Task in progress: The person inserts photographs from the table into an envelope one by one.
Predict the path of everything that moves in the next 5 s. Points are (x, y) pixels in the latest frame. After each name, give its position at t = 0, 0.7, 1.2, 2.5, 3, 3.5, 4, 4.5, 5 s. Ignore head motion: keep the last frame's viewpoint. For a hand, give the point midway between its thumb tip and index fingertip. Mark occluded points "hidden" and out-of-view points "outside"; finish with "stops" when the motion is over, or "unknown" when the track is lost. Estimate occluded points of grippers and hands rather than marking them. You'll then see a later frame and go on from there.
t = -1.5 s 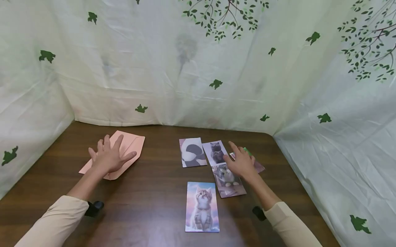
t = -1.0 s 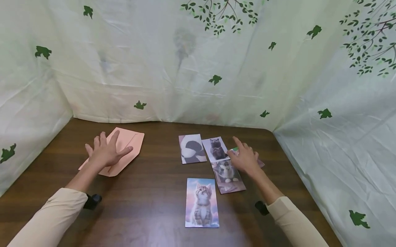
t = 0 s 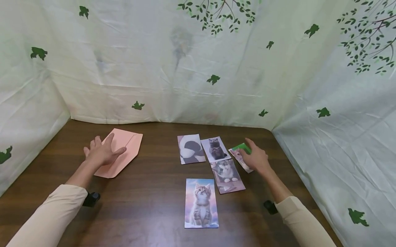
pink envelope: (119, 150) (119, 150) (119, 151) (122, 153) (125, 154) (136, 156) (146, 156) (151, 158) (151, 157)
left hand: (114, 141) (112, 144) (114, 145) (114, 145) (120, 146) (134, 146) (143, 147) (148, 148) (148, 148)
right hand: (237, 143) (225, 142) (210, 142) (200, 143) (201, 144) (204, 144) (211, 144) (220, 141) (235, 137)

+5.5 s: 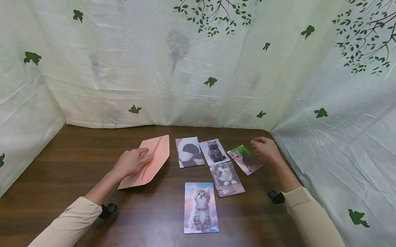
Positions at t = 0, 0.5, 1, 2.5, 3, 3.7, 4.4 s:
right hand: (246, 141) (252, 147) (256, 153) (255, 156) (252, 157) (249, 157) (248, 157)

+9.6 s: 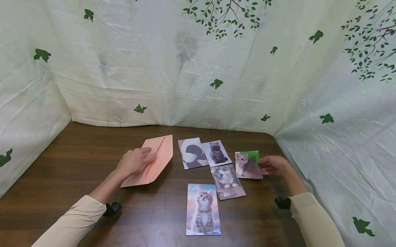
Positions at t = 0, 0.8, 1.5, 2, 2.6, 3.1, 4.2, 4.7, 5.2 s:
tan cat photo with green background: (248, 165) (251, 161) (240, 150) (229, 146) (214, 144) (200, 144) (176, 149) (168, 151) (163, 153)
right hand: (252, 163) (254, 157) (245, 148) (234, 143) (220, 140) (206, 140) (181, 142) (173, 144) (167, 146)

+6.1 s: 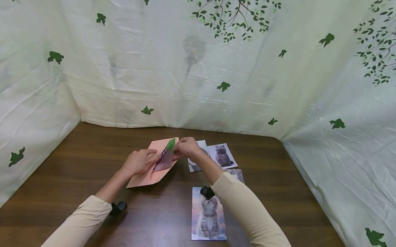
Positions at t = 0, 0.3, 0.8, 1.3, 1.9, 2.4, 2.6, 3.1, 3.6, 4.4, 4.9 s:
right hand: (167, 148) (165, 150) (161, 152) (159, 153) (160, 154) (158, 156) (158, 156) (159, 156) (165, 154) (183, 149) (197, 147)

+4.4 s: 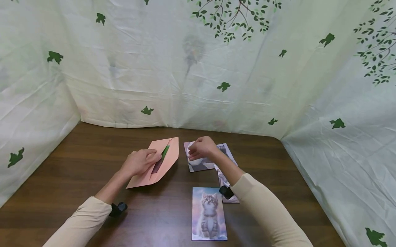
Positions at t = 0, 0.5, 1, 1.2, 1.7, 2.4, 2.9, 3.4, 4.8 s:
gray and white cat photo: (230, 189) (230, 189) (230, 189) (230, 189) (230, 189) (230, 189) (230, 189) (236, 185) (236, 184)
right hand: (183, 149) (197, 148) (215, 149) (223, 151) (234, 157) (237, 166) (237, 169) stops

